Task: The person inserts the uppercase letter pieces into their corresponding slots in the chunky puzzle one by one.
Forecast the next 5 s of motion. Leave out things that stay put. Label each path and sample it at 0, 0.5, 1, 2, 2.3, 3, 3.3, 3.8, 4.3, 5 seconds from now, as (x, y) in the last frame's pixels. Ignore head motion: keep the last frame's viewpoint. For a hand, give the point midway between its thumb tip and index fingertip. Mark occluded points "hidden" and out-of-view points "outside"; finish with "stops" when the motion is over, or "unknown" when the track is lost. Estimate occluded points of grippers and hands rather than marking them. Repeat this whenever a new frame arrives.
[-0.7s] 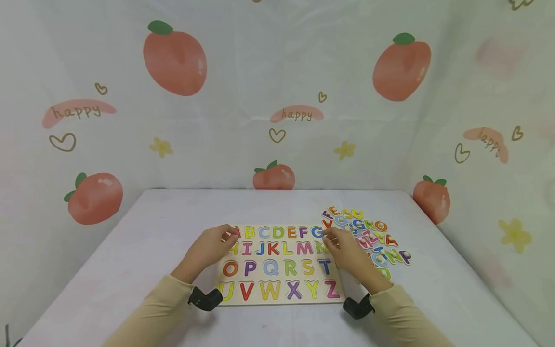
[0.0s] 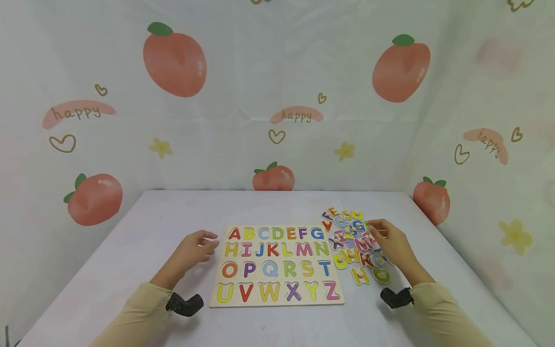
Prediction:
red letter A piece: (389, 241) (389, 241) (389, 241) (389, 241) (389, 240) (390, 240) (393, 233) (356, 213) (289, 222) (238, 231)
left hand: (213, 243) (213, 249) (216, 253) (217, 261) stops
right hand: (367, 227) (386, 224) (392, 231) (388, 242) (388, 243) (391, 244) (394, 236) (354, 215) (287, 223) (236, 232)

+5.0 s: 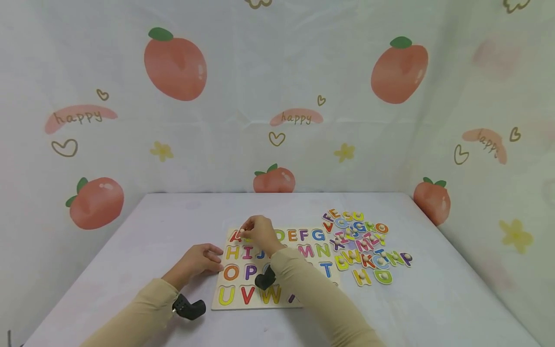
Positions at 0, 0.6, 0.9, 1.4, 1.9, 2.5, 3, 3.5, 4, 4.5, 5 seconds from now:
right hand: (237, 234) (230, 236) (231, 237) (233, 238) (232, 238) (257, 226) (315, 224) (354, 230) (376, 237) (388, 236) (349, 248)

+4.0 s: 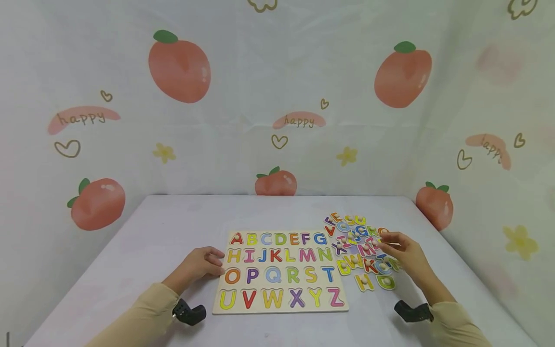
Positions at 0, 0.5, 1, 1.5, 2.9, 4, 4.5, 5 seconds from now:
yellow letter B piece: (344, 266) (344, 266) (344, 266) (344, 266) (321, 239) (252, 237) stops
right hand: (379, 241) (390, 240) (351, 252) (341, 262) (318, 241) (249, 237) stops

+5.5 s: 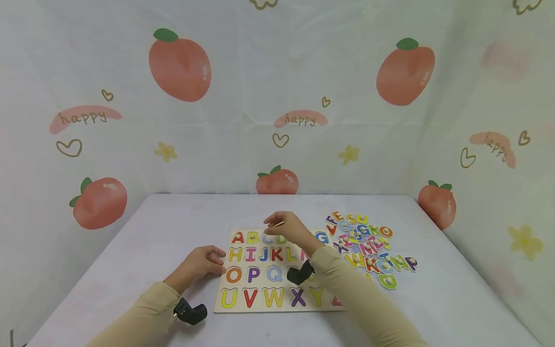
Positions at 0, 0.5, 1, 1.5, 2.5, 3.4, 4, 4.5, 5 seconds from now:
light blue letter C piece: (385, 267) (385, 267) (385, 267) (385, 267) (384, 265) (382, 260) (335, 230) (286, 229) (269, 236)
right hand: (262, 229) (315, 222) (355, 221) (379, 233) (383, 267) (382, 261) (332, 231) (284, 230) (266, 236)

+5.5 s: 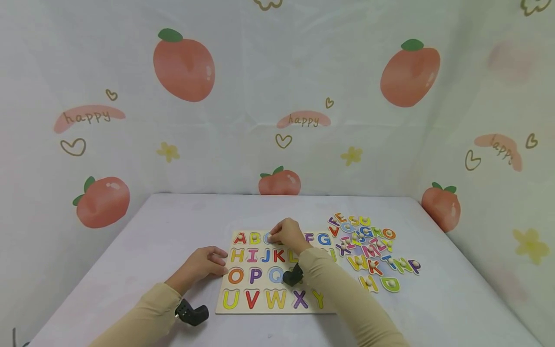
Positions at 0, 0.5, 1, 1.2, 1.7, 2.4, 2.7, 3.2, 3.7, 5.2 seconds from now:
green letter D piece: (391, 284) (391, 284) (391, 284) (391, 284) (391, 284) (391, 284) (390, 284) (390, 284) (389, 282) (294, 232)
right hand: (266, 239) (266, 239) (297, 218) (326, 210) (386, 234) (390, 281) (390, 285) (389, 286) (390, 284) (291, 233)

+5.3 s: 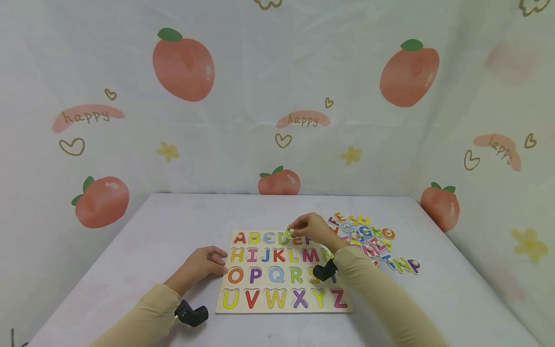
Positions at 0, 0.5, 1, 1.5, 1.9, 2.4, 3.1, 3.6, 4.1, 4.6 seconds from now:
right hand: (288, 233) (280, 237) (279, 239) (279, 239) (284, 231) (327, 214) (369, 221) (353, 212) (341, 209) (340, 215)

